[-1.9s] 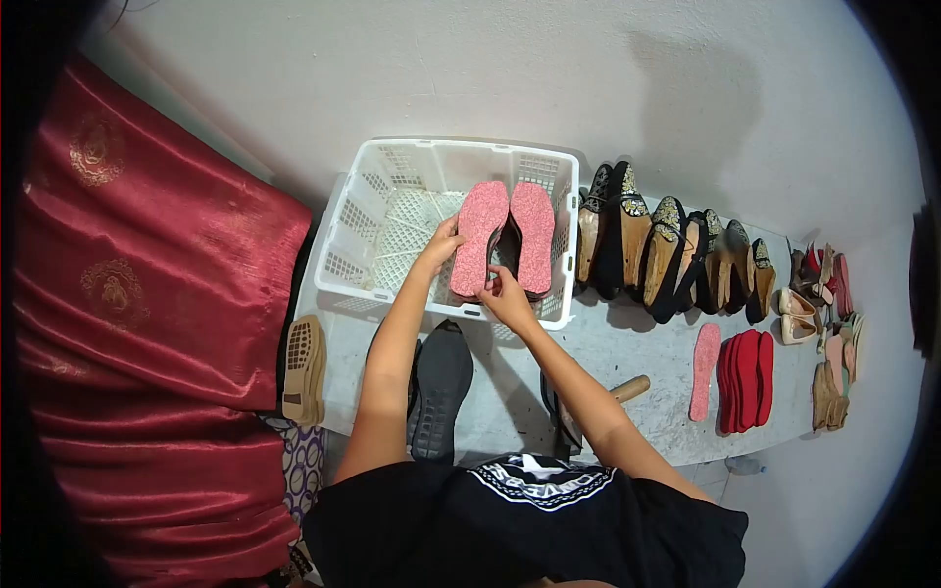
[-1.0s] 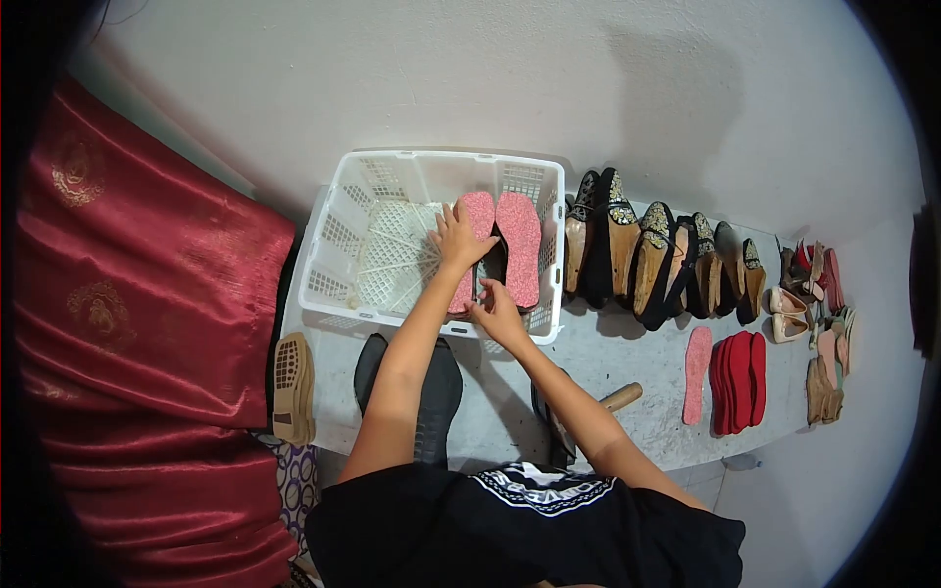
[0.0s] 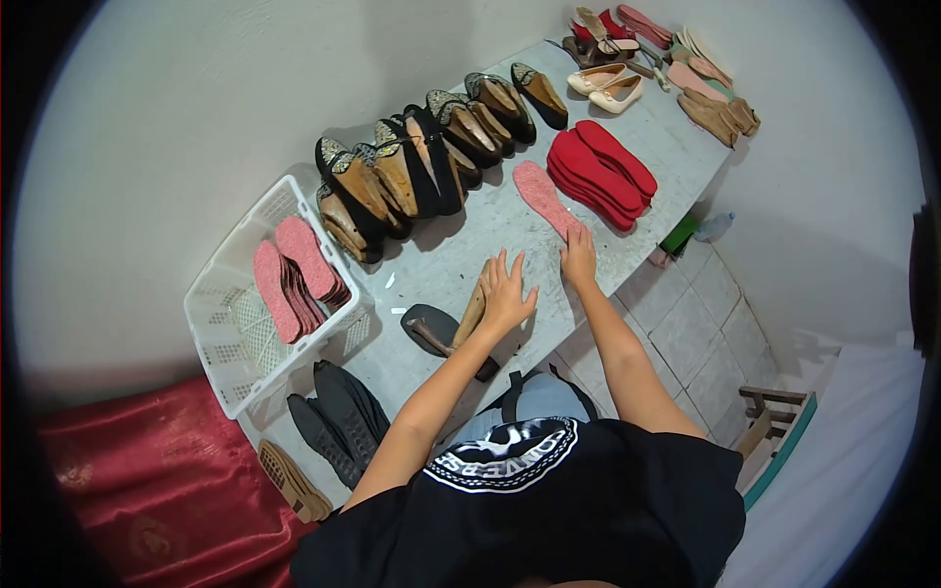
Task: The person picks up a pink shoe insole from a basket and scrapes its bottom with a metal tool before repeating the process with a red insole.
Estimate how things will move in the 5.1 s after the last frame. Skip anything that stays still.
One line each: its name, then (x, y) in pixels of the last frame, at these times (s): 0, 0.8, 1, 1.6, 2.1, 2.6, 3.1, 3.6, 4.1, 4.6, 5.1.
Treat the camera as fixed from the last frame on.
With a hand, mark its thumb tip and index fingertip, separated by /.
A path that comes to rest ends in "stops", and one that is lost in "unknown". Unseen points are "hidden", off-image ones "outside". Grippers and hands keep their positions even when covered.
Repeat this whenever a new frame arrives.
pink patterned insole: (547, 201) (460, 291) (408, 327) (354, 435) (362, 431) (346, 403) (324, 386) (319, 383) (333, 391) (336, 394) (327, 397)
black rubber sole: (319, 437) (319, 437) (319, 437) (327, 420) (329, 417) (311, 430) (336, 363) (394, 384) (406, 384) (396, 389) (386, 396)
left hand: (534, 292)/(521, 254) (453, 329)/(439, 304) (415, 378)/(408, 356) (333, 451)/(309, 463) (336, 454)/(314, 456) (314, 522)/(291, 471) (315, 442)/(316, 401) (319, 435)/(310, 382) (334, 394)/(322, 364) (326, 397)/(321, 368) (326, 397)/(316, 372)
right hand: (564, 249)/(572, 225) (482, 340)/(469, 331) (450, 390)/(432, 367) (419, 462)/(397, 445) (422, 456)/(405, 441) (415, 448)/(389, 427) (405, 435)/(377, 393) (410, 422)/(374, 378) (409, 417)/(376, 384) (412, 407)/(383, 396) (411, 408)/(378, 396)

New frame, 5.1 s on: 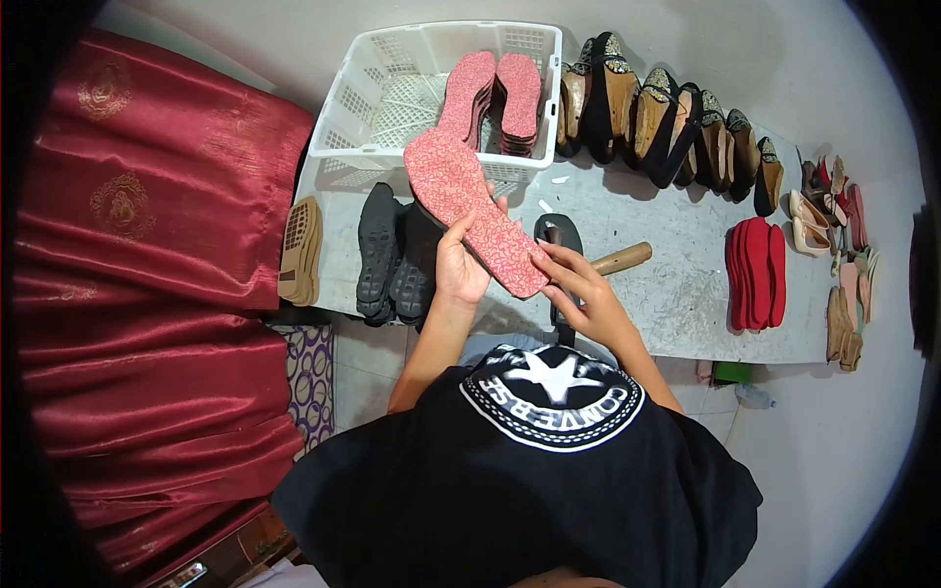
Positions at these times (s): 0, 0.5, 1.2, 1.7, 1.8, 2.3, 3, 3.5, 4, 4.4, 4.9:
pink patterned insole: (473, 213) (472, 207) (467, 226) (471, 221) (484, 212) (394, 193) (387, 209) (399, 200) (445, 181) (459, 181) (456, 180)
black rubber sole: (478, 260) (443, 229) (418, 250) (382, 152) (400, 142) (475, 207) (469, 212) (466, 204) (493, 222) (502, 229) (501, 222)
cobbler's hammer with wooden handle: (604, 265) (604, 265) (604, 265) (604, 265) (604, 265) (604, 265) (604, 265) (604, 265) (592, 270) (591, 267) (624, 233)
left hand: (471, 212)/(478, 184) (488, 219)/(477, 179) (389, 214)/(447, 154) (413, 191)/(444, 160) (430, 184)/(434, 161) (373, 203)/(419, 144) (435, 188)/(450, 149) (465, 184)/(504, 183) (432, 206)/(518, 204) (445, 210)/(528, 214) (441, 205)/(529, 205)
right hand: (546, 293)/(536, 257) (544, 282)/(538, 245) (556, 287)/(548, 252) (561, 283)/(552, 261) (568, 274)/(565, 251) (561, 289)/(549, 266) (536, 298)/(543, 262) (530, 305)/(537, 263) (584, 286)/(578, 264) (585, 280)/(576, 264) (626, 237)/(612, 229)

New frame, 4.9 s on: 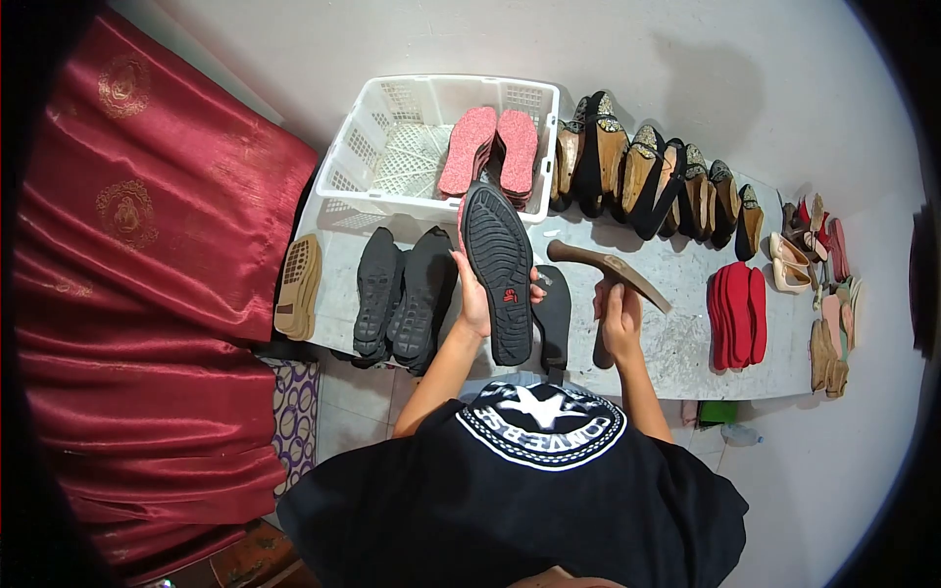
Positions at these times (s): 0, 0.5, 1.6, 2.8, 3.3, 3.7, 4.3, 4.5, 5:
pink patterned insole: (462, 231) (460, 231) (483, 226) (481, 216) (463, 219) (451, 205) (431, 184) (420, 180) (386, 182)
black rubber sole: (500, 270) (500, 269) (519, 276) (517, 273) (505, 266) (508, 259) (486, 238) (477, 230) (458, 221)
cobbler's hammer with wooden handle: (610, 282) (560, 332) (561, 302) (590, 255) (604, 286) (597, 316) (594, 339) (592, 337) (572, 353)
left hand: (447, 253)/(526, 256) (450, 252)/(527, 256) (469, 248)/(520, 239) (468, 248)/(548, 266) (454, 240)/(534, 238) (457, 232)/(534, 225) (428, 213)/(508, 202) (423, 209)/(503, 198) (396, 212)/(466, 179)
right hand: (613, 285)/(600, 278) (560, 335)/(556, 303) (541, 306)/(555, 266) (574, 264)/(587, 224) (582, 294)/(602, 255) (584, 319)/(598, 283) (581, 340)/(593, 306) (578, 339)/(587, 308) (560, 356)/(568, 324)

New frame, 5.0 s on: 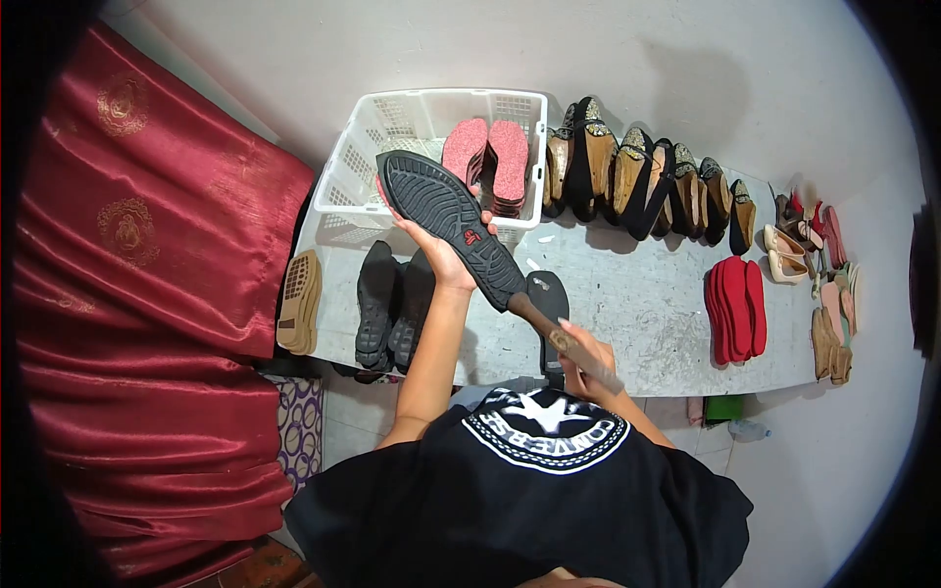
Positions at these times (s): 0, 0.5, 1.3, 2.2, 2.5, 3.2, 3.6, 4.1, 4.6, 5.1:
pink patterned insole: (382, 193) (389, 199) (407, 198) (453, 208) (457, 212) (473, 214) (486, 214) (485, 219) (493, 219) (518, 264)
black rubber sole: (453, 228) (461, 230) (472, 237) (501, 240) (505, 249) (516, 260) (523, 260) (521, 258) (519, 261) (507, 163)
cobbler's hammer with wooden handle: (566, 344) (554, 334) (565, 344) (564, 311) (565, 303) (568, 257) (575, 262) (588, 271) (607, 276) (617, 291)
left hand: (393, 221)/(458, 187) (402, 229)/(472, 194) (413, 227)/(489, 202) (447, 227)/(523, 215) (451, 231)/(531, 223) (463, 239)/(536, 231) (480, 239)/(534, 225) (471, 237)/(554, 250) (505, 248)/(536, 244) (515, 254)/(526, 222)
right hand: (558, 355)/(564, 322) (544, 344)/(545, 307) (551, 351)/(562, 319) (555, 321)/(559, 284) (557, 311)/(566, 272) (556, 270)/(563, 235) (554, 271)/(563, 233) (572, 289)/(586, 247) (610, 285)/(609, 249) (608, 303)/(611, 261)

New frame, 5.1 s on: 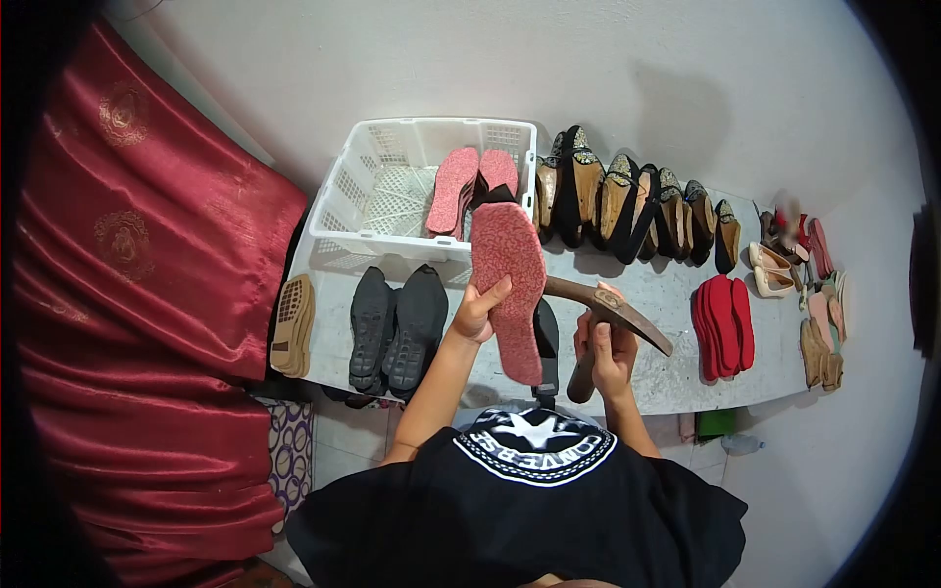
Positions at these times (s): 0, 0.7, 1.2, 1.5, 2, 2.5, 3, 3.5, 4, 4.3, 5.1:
pink patterned insole: (510, 290) (550, 282) (520, 303) (518, 303) (519, 304) (517, 304) (501, 287) (477, 274) (466, 260) (460, 258) (479, 270)
black rubber sole: (500, 194) (534, 264) (534, 207) (523, 202) (531, 207) (533, 208) (500, 194) (460, 178) (438, 169) (432, 168) (459, 175)
cobbler's hammer with wooden handle: (604, 313) (622, 322) (606, 318) (581, 311) (602, 273) (572, 288) (548, 323) (552, 351) (557, 382) (574, 382) (564, 344)
left hand: (508, 280)/(518, 249) (523, 298)/(520, 241) (514, 303)/(549, 291) (495, 262)/(538, 263) (466, 262)/(544, 256) (466, 263)/(533, 257) (445, 257)/(519, 249) (420, 237)/(494, 224) (408, 225)/(474, 203) (401, 225)/(467, 201) (425, 234)/(492, 215)
right hand: (596, 324)/(598, 285) (618, 342)/(634, 299) (599, 341)/(612, 294) (573, 325)/(582, 286) (587, 285)/(594, 253) (554, 305)/(562, 265) (533, 340)/(541, 300) (536, 367)/(543, 330) (547, 390)/(550, 359) (562, 387)/(564, 359) (552, 359)/(557, 320)

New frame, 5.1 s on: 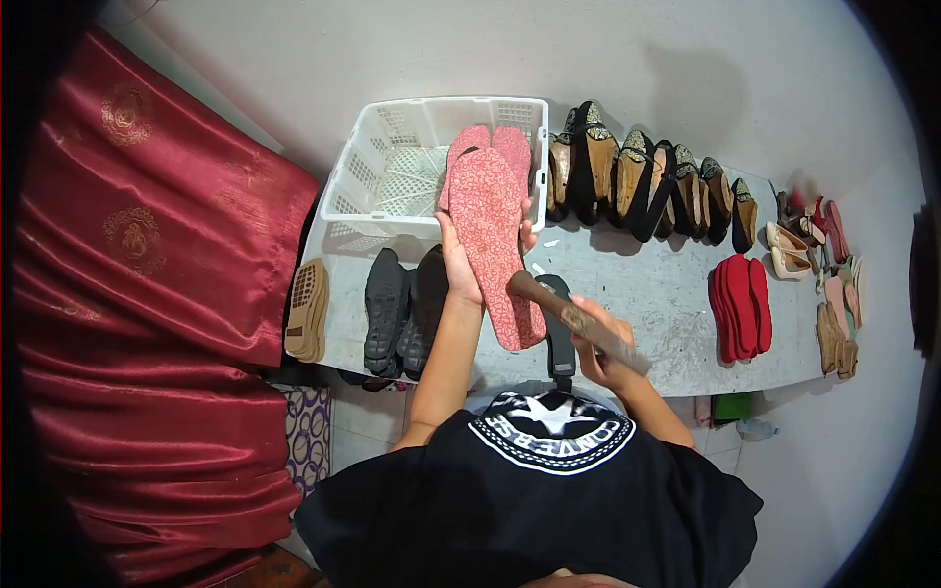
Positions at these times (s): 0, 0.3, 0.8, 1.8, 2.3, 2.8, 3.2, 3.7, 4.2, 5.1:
pink patterned insole: (493, 247) (500, 243) (514, 254) (531, 269) (509, 242) (491, 242) (479, 247) (490, 273) (500, 270) (473, 161)
black rubber sole: (469, 150) (479, 143) (506, 149) (535, 166) (496, 146) (464, 153) (455, 162) hidden hidden hidden
cobbler's hammer with wooden handle: (581, 322) (580, 301) (599, 278) (591, 235) (572, 283) (573, 337) (592, 335) (592, 302) (589, 323) (583, 314)
left hand: (436, 212)/(505, 190) (440, 213)/(511, 190) (457, 219)/(533, 199) (469, 227)/(541, 208) (449, 213)/(525, 197) (434, 213)/(494, 188) (427, 222)/(484, 198) (445, 241)/(501, 226) (453, 241)/(507, 224) (466, 148)/(464, 133)
right hand: (568, 337)/(573, 297) (572, 319)/(580, 279) (590, 294)/(599, 259) (574, 253)/(582, 218) (563, 296)/(567, 258) (567, 351)/(566, 318) (590, 347)/(584, 320) (574, 311)/(561, 295) (582, 333)/(567, 321) (483, 214)/(477, 217)

